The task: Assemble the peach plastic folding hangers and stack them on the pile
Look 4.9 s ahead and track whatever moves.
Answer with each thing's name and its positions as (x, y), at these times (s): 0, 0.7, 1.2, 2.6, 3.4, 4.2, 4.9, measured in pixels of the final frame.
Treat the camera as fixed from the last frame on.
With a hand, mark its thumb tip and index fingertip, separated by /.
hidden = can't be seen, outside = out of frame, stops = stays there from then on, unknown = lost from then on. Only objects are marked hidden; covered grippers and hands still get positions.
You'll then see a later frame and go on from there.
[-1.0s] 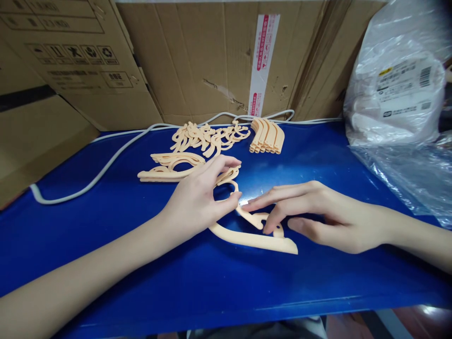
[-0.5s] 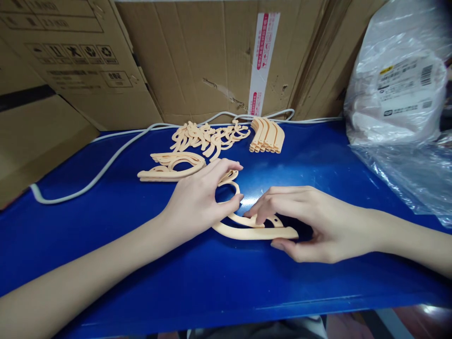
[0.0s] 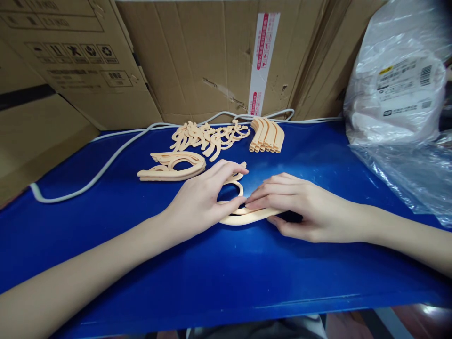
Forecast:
peach folding hanger: (242, 202) (241, 200) (244, 198) (253, 204) (244, 187) (239, 184) (169, 159)
left hand: (241, 195)/(247, 174) (236, 194)/(245, 177) (229, 188)/(244, 183) (254, 236)/(252, 173) (245, 210)/(246, 157) (242, 199)/(244, 153) (168, 171)/(175, 146)
right hand: (272, 221)/(246, 214) (271, 217)/(248, 220) (271, 198)/(257, 204) (267, 190)/(258, 180) (269, 179)/(282, 191) (277, 164)/(273, 190) (258, 190)/(247, 183)

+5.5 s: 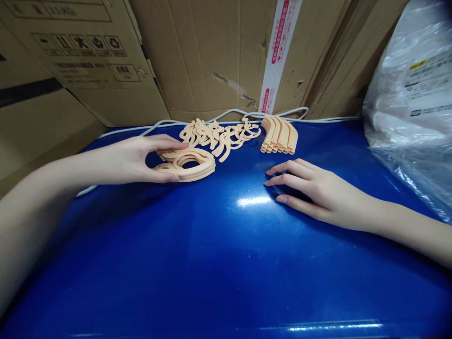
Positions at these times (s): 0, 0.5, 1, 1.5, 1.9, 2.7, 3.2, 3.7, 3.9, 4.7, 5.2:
left hand: (184, 177)/(188, 145) (178, 162)/(183, 135) (166, 159)/(164, 153) (172, 157)/(165, 152) (166, 159)/(168, 148) (165, 156)/(164, 152) (166, 157)/(165, 152) (163, 155)/(163, 150) (164, 154)/(162, 150) (166, 156)/(164, 150) (168, 156)/(166, 150)

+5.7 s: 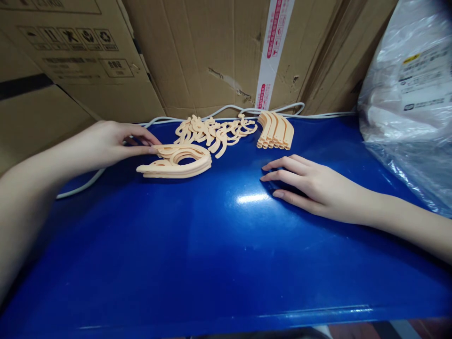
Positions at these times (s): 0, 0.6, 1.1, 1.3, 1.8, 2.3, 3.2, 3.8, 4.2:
left hand: (162, 149)/(157, 147) (162, 152)/(159, 148) (163, 151)/(159, 147) (152, 146)/(147, 141) (146, 178)/(145, 167) (152, 178)/(139, 177) (150, 178)/(143, 174) (150, 177)/(145, 175) (149, 177)/(142, 170)

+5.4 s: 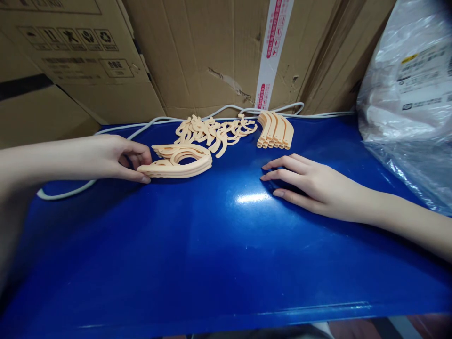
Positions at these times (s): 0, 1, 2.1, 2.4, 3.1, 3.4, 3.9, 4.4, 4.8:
pair of peach hanger arms: hidden hidden (286, 125) (284, 120) (305, 137) (269, 191) (259, 191) (262, 193) (262, 194)
left hand: (152, 177)/(142, 173) (199, 137)/(186, 138) (271, 219)/(275, 191) (269, 220)/(274, 192) (263, 201)/(267, 166) (255, 191)/(249, 177) (236, 198)/(224, 197) (244, 201)/(226, 200) (247, 198)/(233, 197)
right hand: (277, 193)/(262, 183) (278, 191)/(262, 182) (267, 116)/(292, 109) (274, 116)/(289, 110) (285, 126)/(282, 124) (270, 197)/(257, 188) (274, 203)/(264, 192) (278, 204)/(262, 191) (277, 207)/(264, 191)

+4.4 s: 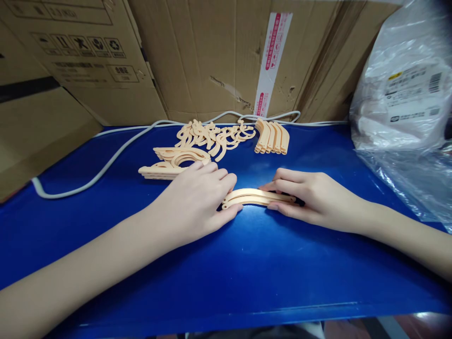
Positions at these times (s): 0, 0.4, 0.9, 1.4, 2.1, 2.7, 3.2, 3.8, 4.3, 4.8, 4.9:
pair of peach hanger arms: (258, 196) (258, 197) (257, 197) (263, 201) stops
peach hanger hook: hidden hidden hidden hidden (242, 122) (251, 114) (275, 169) (274, 177) stops
left hand: (241, 203)/(224, 202) (244, 201)/(231, 199) (243, 200)/(234, 199) (244, 203)/(233, 201) (245, 204)/(233, 200) (244, 205)/(233, 201) (243, 205)/(233, 202) (246, 206)/(233, 199) (246, 207)/(233, 200) (252, 206)/(232, 196) (250, 185)/(228, 181)
right hand: (272, 207)/(259, 194) (272, 209)/(260, 194) (271, 209)/(266, 197) (262, 147)/(259, 146) (243, 134)/(245, 134) (252, 112)/(257, 119) (289, 172)/(295, 176) (289, 183)/(286, 184) (289, 185)/(290, 187) (288, 185)/(287, 187) (287, 185)/(285, 186)

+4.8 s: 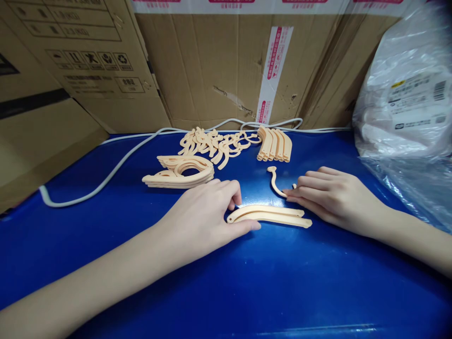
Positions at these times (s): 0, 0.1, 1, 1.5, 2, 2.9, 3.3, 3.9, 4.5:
peach curved hanger connector: (224, 153) (224, 153) (222, 147) (219, 147) (217, 145) (244, 189) (245, 183) stops
left hand: (256, 221)/(236, 209) (254, 199)/(231, 194) (223, 140)/(208, 139) (224, 140)/(208, 140) (226, 140)/(212, 135) (264, 190)/(253, 182) (261, 182)/(252, 177) (262, 177)/(250, 171) (231, 188)/(242, 189)

